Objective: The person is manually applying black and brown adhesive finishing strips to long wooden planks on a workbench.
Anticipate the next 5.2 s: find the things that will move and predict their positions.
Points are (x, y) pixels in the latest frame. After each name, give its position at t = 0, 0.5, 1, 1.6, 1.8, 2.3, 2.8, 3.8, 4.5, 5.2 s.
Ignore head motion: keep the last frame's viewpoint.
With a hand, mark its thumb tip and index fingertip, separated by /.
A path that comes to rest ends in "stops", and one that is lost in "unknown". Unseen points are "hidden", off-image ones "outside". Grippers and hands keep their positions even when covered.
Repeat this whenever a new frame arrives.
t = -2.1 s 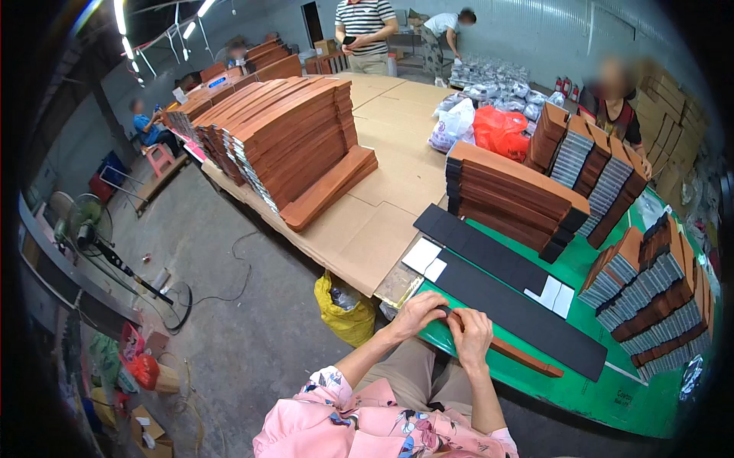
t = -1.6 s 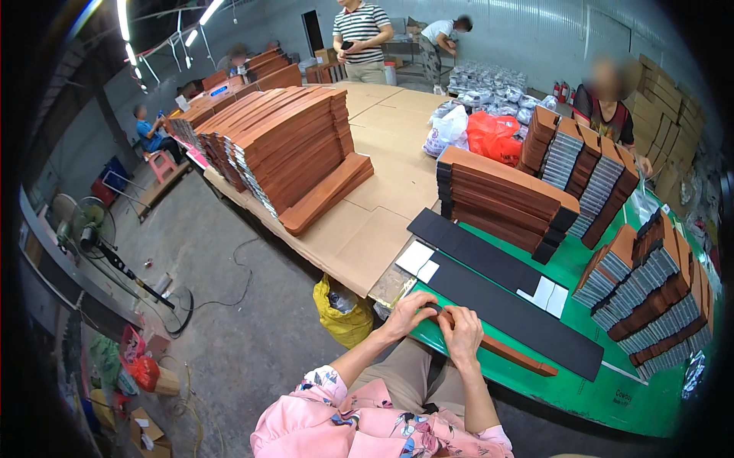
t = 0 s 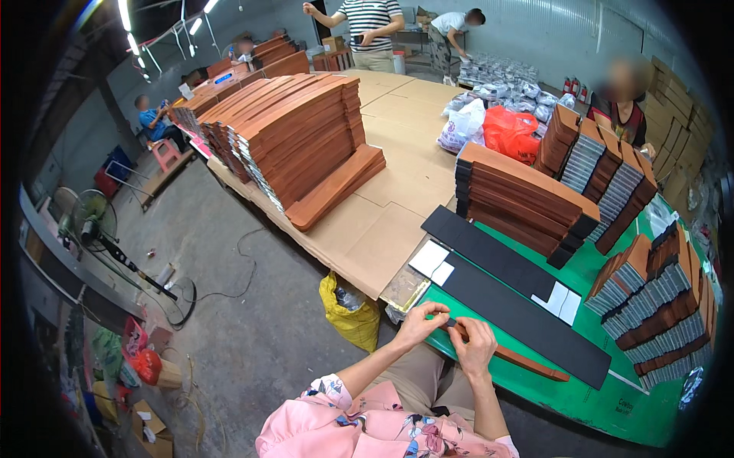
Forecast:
long brown wooden plank: (505, 353) (504, 348) (506, 353) (503, 351) (499, 346) (500, 349) (494, 340) (487, 338) stops
small black adhesive pad: (450, 323) (450, 319) (455, 323) (452, 327) (443, 324) (443, 332) (443, 335) (442, 337) (441, 341) (444, 336)
left hand: (446, 316)/(447, 312) (446, 311)/(447, 311) (450, 316)/(449, 316) (447, 320)/(445, 319) (438, 320)/(438, 318) (438, 327)/(437, 322) (438, 332)/(437, 324) (441, 339)/(438, 330) stops

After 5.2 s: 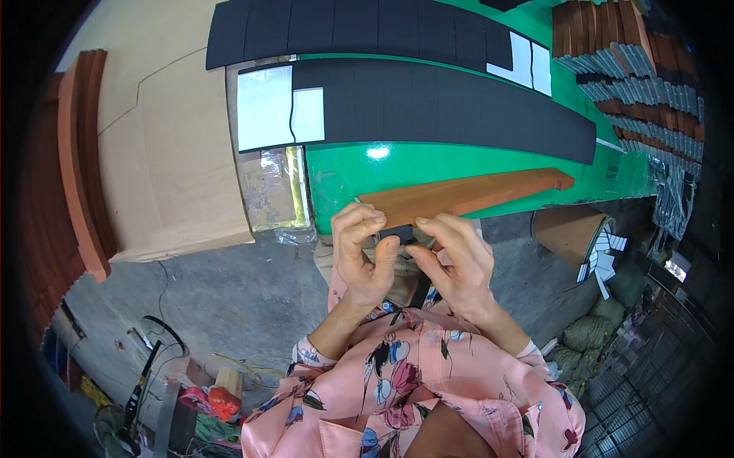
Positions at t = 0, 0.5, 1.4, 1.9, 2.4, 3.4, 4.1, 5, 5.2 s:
long brown wooden plank: (468, 194) (468, 195) (470, 196) (466, 194) (463, 195) (464, 191) (490, 206) (465, 186) (466, 181)
small black adhesive pad: (397, 232) (396, 237) (395, 235) (392, 237) (398, 240) (396, 235) (406, 215) hidden hidden
left hand: (399, 239)/(380, 222) (400, 242)/(381, 226) (400, 243)/(379, 224) (401, 245)/(379, 226) (391, 239)/(382, 224) (389, 241)/(378, 226) (391, 219)/(387, 209) (394, 201)/(396, 190) (391, 201)/(394, 184)
right hand: (416, 243)/(421, 225) (418, 243)/(417, 230) (409, 251)/(414, 229) (409, 248)/(412, 235) (413, 249)/(414, 238) (413, 241)/(419, 229) (417, 208)/(418, 203) (489, 181)/(493, 166) (487, 179)/(489, 164)

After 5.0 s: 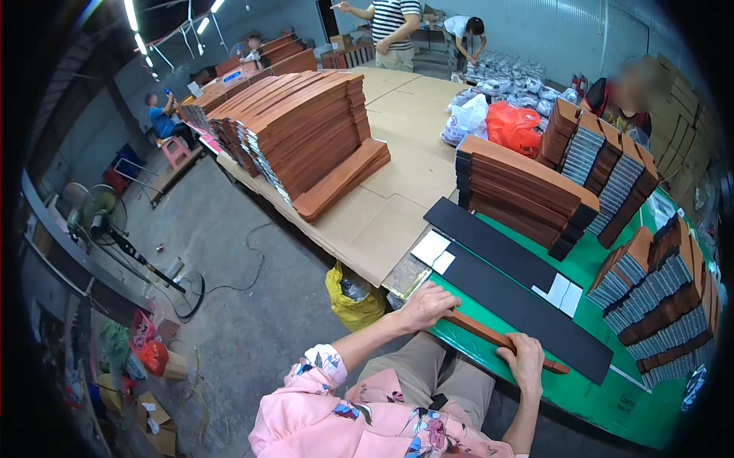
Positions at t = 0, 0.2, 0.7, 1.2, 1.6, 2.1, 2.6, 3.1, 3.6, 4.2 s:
long brown wooden plank: (489, 334) (491, 335) (492, 330) (491, 329) (500, 328) (495, 330) (502, 335) (497, 331) (494, 332) (505, 338)
left hand: (451, 315)/(456, 304) (450, 315)/(457, 303) (452, 308)/(458, 295) (452, 307)/(456, 297) (449, 294)/(455, 284) (440, 301)/(447, 285) (442, 304)/(446, 292) stops
right hand: (505, 348)/(511, 338) (505, 350)/(510, 339) (507, 345)/(512, 334) (508, 344)/(512, 335) (509, 337)/(513, 326) (505, 342)/(509, 331) (457, 311)/(460, 299) (446, 303)/(452, 296) stops

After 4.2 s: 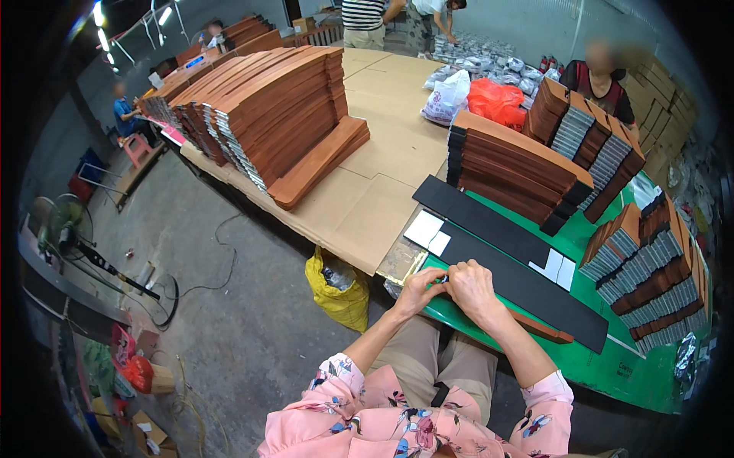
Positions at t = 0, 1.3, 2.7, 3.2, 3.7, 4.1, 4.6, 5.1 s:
long brown wooden plank: (514, 317) (518, 326) (514, 330) (514, 330) (514, 330) (514, 330) (514, 330) (493, 328)
small black adhesive pad: (446, 278) (451, 296) (476, 307) (468, 327) (464, 318) (465, 324) (467, 328) hidden
left hand: (443, 288)/(445, 274) (439, 299)/(445, 287) (453, 306)/(453, 295) (461, 327)/(465, 316) (457, 315)/(452, 299) (459, 328)/(450, 304) (461, 331)/(455, 305) (406, 328)/(417, 306)
right hand: (448, 284)/(455, 278) (447, 300)/(453, 288) (479, 310)/(478, 303) (476, 323)/(470, 321) (466, 330)/(476, 318) (470, 332)/(475, 324) (473, 336)/(480, 328) (557, 344)/(561, 338)

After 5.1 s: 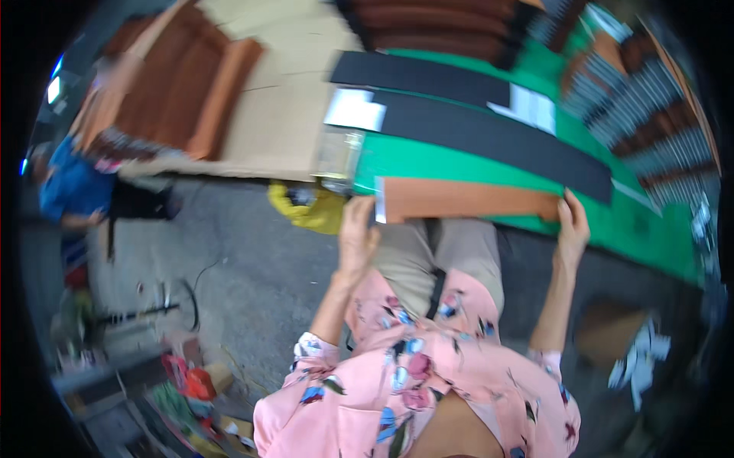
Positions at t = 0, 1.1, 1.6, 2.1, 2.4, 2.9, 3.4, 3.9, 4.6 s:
long brown wooden plank: (473, 199) (469, 173) (489, 171) (492, 172) (496, 175) (499, 176) (501, 178) (490, 176) (504, 182)
small black adhesive pad: hidden (482, 164) (400, 153) (399, 155) (399, 154) (397, 153) (399, 153) (410, 149) (428, 153)
left hand: (377, 224)/(377, 196) (408, 174)/(403, 158) (418, 179)/(410, 163) (420, 181)/(412, 163) (420, 182)/(412, 165) (420, 183)/(412, 165) (414, 180)/(410, 162) (400, 165)/(401, 159) (393, 165)/(394, 156)
right hand: (560, 206)/(563, 197) (494, 180)/(498, 167) (425, 179)/(427, 163) (425, 177)/(425, 162) (425, 177)/(425, 162) (424, 176)/(423, 161) (427, 177)/(430, 156) (418, 175)/(425, 164) (442, 174)/(445, 162)

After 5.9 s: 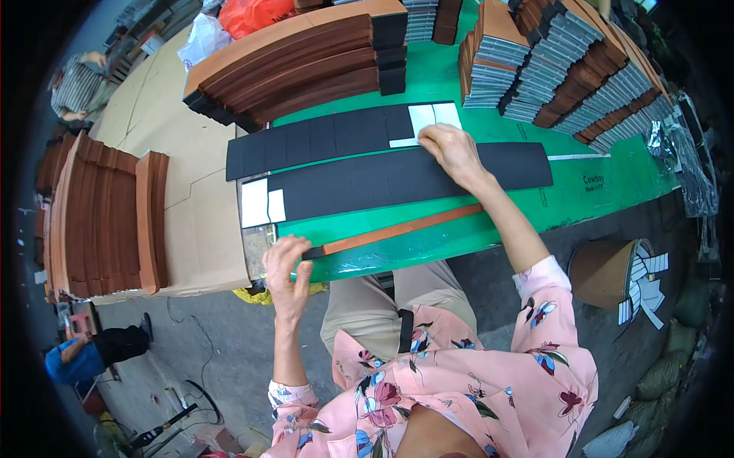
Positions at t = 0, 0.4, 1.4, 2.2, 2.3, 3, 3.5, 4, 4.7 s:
long brown wooden plank: (399, 230) (399, 230) (417, 222) (385, 232) (387, 233) (366, 237) (376, 223) (394, 223) (386, 234)
small black adhesive pad: hidden (398, 139) (497, 168) (487, 219) (485, 222) (464, 221) (490, 200) (485, 210) (476, 227)
left hand: (311, 256)/(307, 243) (374, 171)/(380, 150) (400, 233)/(405, 213) (459, 234)/(454, 214) (461, 232)/(457, 216) (454, 230)/(454, 224) (462, 223)/(460, 221) (474, 227)/(475, 226) (462, 233)/(461, 224)
right hand: (418, 146)/(421, 144) (405, 145)/(408, 134) (499, 175)/(488, 163) (492, 226)/(493, 213) (490, 230)/(492, 216) (483, 225)/(480, 214) (495, 206)/(489, 199) (508, 216)/(505, 207) (485, 231)/(485, 221)

